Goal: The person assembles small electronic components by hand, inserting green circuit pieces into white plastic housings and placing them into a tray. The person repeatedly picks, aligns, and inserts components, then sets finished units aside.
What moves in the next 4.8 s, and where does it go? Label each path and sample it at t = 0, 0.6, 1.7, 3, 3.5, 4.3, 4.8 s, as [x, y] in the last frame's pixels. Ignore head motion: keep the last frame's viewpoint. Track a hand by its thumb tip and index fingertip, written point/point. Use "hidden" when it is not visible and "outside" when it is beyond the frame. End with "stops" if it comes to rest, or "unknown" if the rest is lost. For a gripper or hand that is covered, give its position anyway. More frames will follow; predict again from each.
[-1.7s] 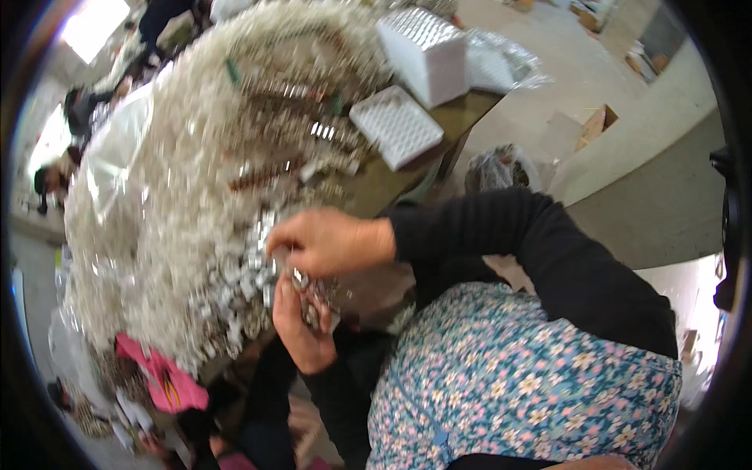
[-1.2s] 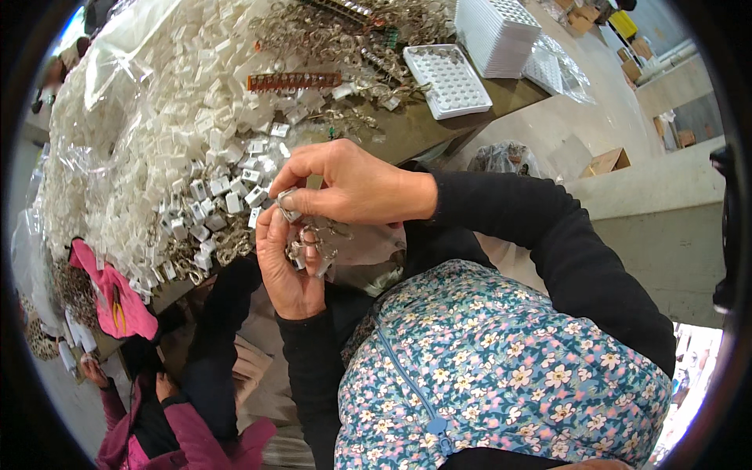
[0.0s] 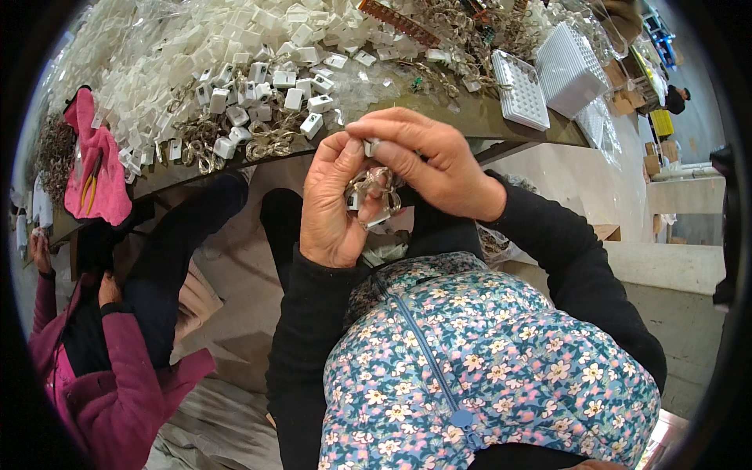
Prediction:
white battery box with coiled light wire: [370, 148] [369, 153] [369, 166] [388, 162] [389, 160] [391, 163] [392, 165]
small bunch of white wired light units: [365, 200] [363, 205] [366, 217] [375, 225] [383, 221] [382, 219] [379, 226]
left hand: [347, 139]/[357, 136] [346, 150]/[352, 149] [344, 161]/[361, 163] [360, 165]/[376, 170] [372, 165]/[373, 149] stops
right hand: [381, 150]/[359, 131] [380, 146]/[365, 127] [381, 177]/[376, 153] [405, 181]/[384, 139] [408, 180]/[393, 145] [401, 189]/[396, 150] [405, 157]/[401, 136]

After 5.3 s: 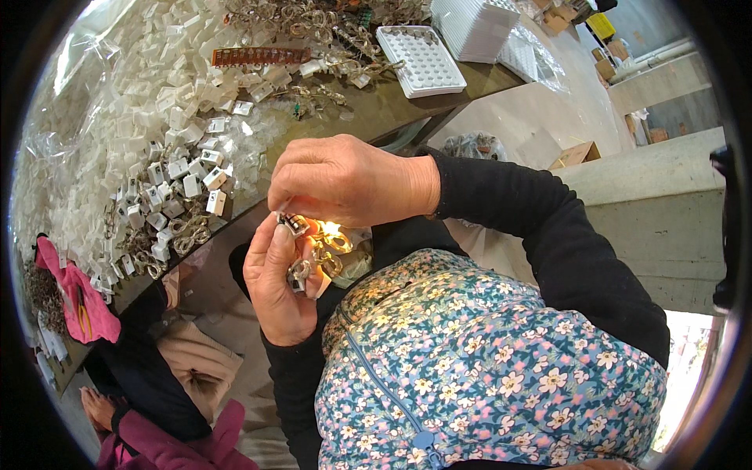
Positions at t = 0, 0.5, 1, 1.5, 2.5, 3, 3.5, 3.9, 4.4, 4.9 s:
white battery box with coiled light wire: [293, 223] [280, 227] [286, 223] [282, 226] [216, 264] [241, 242] [258, 220] [266, 219] [275, 217] [260, 232]
small bunch of white wired light units: [303, 275] [297, 274] [310, 279] [309, 280] [249, 298] [268, 285] [271, 270] [279, 273] [285, 271] [276, 280]
left hand: [276, 229]/[285, 207] [265, 229]/[277, 217] [267, 229]/[288, 215] [265, 232]/[291, 212] [203, 278]/[208, 245] [223, 254]/[233, 223] [233, 226]/[255, 206] [246, 223]/[265, 204] [252, 223]/[275, 201] [236, 233]/[259, 211]
right hand: [292, 217]/[286, 204] [306, 238]/[285, 218] [298, 231]/[293, 215] [298, 232]/[288, 217] [304, 190]/[291, 181] [292, 184]/[291, 179] [295, 222]/[250, 188] [299, 240]/[252, 231] [297, 241]/[264, 233] [280, 224]/[273, 213]

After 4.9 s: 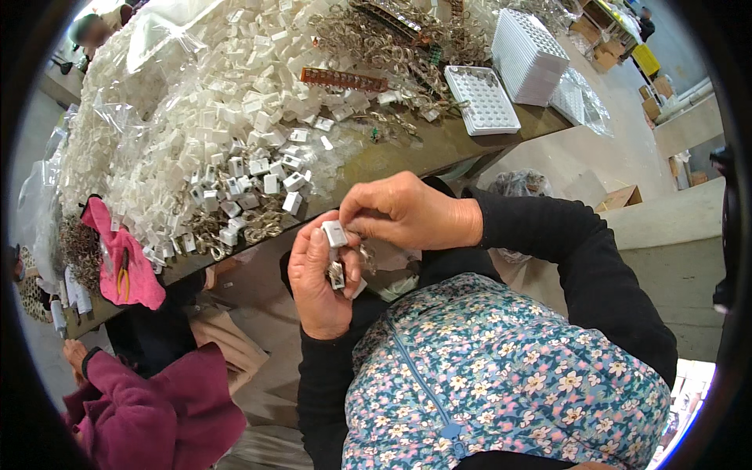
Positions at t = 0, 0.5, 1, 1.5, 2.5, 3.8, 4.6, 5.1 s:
white battery box with coiled light wire: [334, 234] [329, 244] [229, 276] [197, 256] hidden hidden hidden hidden
small bunch of white wired light units: [340, 277] [335, 284] [254, 310] [215, 277] hidden hidden hidden hidden
large bunch of white wired light units: [243, 197] [243, 197] [243, 197] [243, 197] [234, 204] [227, 171] [210, 65] [155, 66]
left hand: [312, 231]/[333, 215] [304, 239]/[328, 224] [212, 281]/[229, 257] [181, 256]/[188, 248] [195, 209]/[212, 200] [184, 220]/[199, 201] [195, 216]/[209, 200] [202, 212]/[213, 200]
right hand: [353, 229]/[348, 219] [347, 247]/[341, 236] [307, 262]/[267, 198] [259, 250]/[215, 186] [251, 238]/[206, 197] [227, 173]/[210, 149] [175, 52]/[184, 29] [134, 71]/[136, 51]

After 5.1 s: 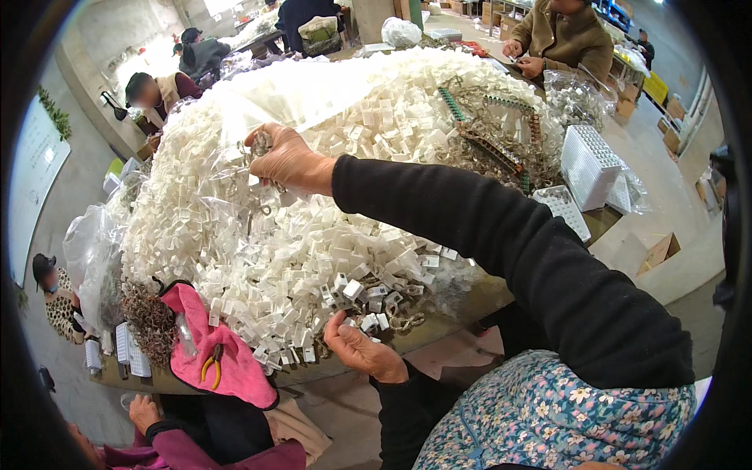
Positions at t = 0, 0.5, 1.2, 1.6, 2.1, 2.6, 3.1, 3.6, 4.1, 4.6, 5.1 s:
large bunch of white wired light units: [263, 164] [250, 199] hidden hidden hidden hidden hidden hidden hidden hidden hidden
handful of white wired light units: [367, 308] [367, 308] [360, 316] [326, 357] [338, 356] [361, 341] [343, 363] [336, 363] [345, 351] [263, 263] [248, 185]
left hand: [339, 328]/[342, 314] [341, 329]/[343, 315] [331, 320]/[328, 315] [285, 352]/[293, 336] [296, 350]/[312, 330] [314, 336]/[336, 310] [298, 361]/[314, 338] [299, 364]/[310, 339] [304, 349]/[326, 327] [227, 250]/[262, 227] [216, 171]/[235, 169]
right hand: [250, 169]/[247, 144] [233, 204]/[233, 175] [376, 288]/[374, 282] [374, 307]/[352, 283] [367, 284]/[353, 278] [359, 328]/[343, 321] [356, 311]/[342, 287] [354, 297]/[343, 288] [361, 339]/[342, 329] [301, 265]/[292, 250] [271, 180]/[272, 171]

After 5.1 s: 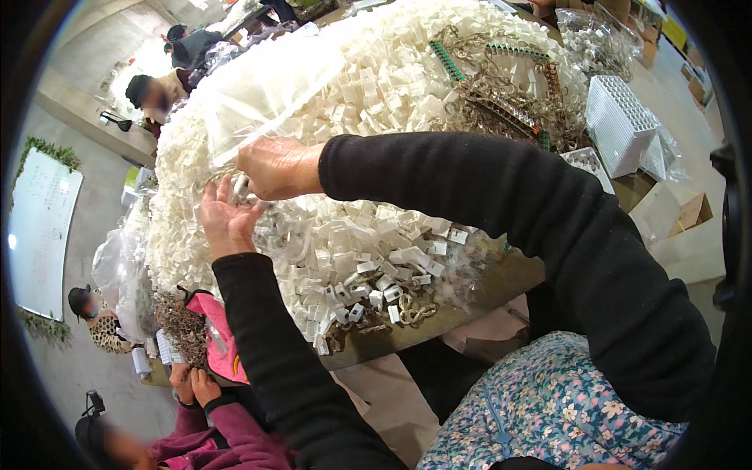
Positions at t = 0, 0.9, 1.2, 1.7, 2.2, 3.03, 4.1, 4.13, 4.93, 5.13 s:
handful of white wired light units: [241, 188] [279, 233] [279, 233] [279, 233] [279, 233] [279, 233] hidden hidden hidden hidden
handful of white wired light units: hidden [349, 317] [349, 317] [349, 317] [348, 310] [324, 375] [377, 364] stops
left hand: [207, 182]/[227, 172] [333, 333]/[321, 323] [337, 326]/[322, 314] [360, 315]/[346, 319] [356, 312]/[352, 318] [297, 374]/[305, 354] [332, 359]/[363, 331] [329, 361]/[360, 331] [338, 362]/[359, 349] [334, 359]/[357, 340]
right hand: [255, 186]/[256, 175] [403, 314]/[400, 309] [403, 331]/[401, 325] [400, 325]/[400, 318] [404, 328]/[402, 324] [364, 301]/[358, 295] [347, 337]/[337, 321] [358, 346]/[348, 330] [344, 296]/[346, 286] [341, 311]/[345, 295]

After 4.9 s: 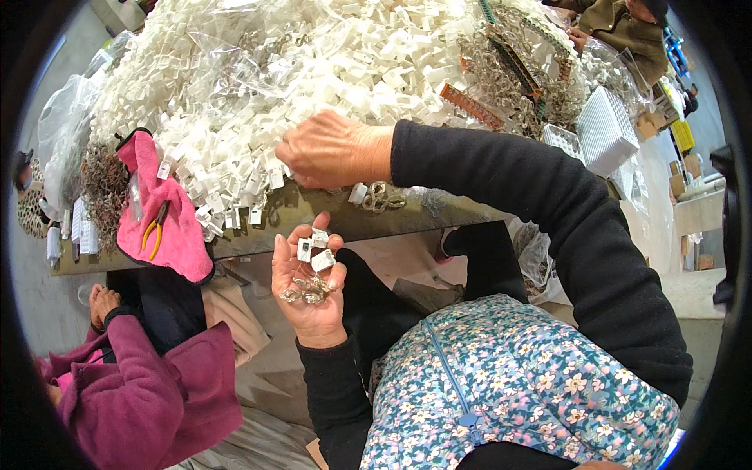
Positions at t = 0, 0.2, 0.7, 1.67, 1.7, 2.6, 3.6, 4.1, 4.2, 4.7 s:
handful of white wired light units: [313, 264] [313, 259] [308, 253] [317, 250] [317, 249] [288, 240] [256, 66] stops
white battery box with coiled light wire: hidden hidden hidden hidden hidden hidden [323, 180] [320, 183] [322, 183] [296, 191]
left hand: [273, 243]/[304, 228] [268, 236]/[306, 216] [269, 232]/[300, 220] [292, 229]/[313, 199] [292, 228]/[314, 198] [254, 204]/[281, 179] [231, 140]/[229, 141] [303, 198]/[295, 191] [297, 193]/[291, 191] [287, 154]/[279, 164]
right hand: [304, 167]/[310, 154] [301, 171]/[309, 159] [332, 146]/[336, 137] [332, 123]/[337, 118] [330, 121]/[334, 115] [349, 207]/[339, 183] [436, 260]/[433, 247] [428, 290]/[425, 280] stops

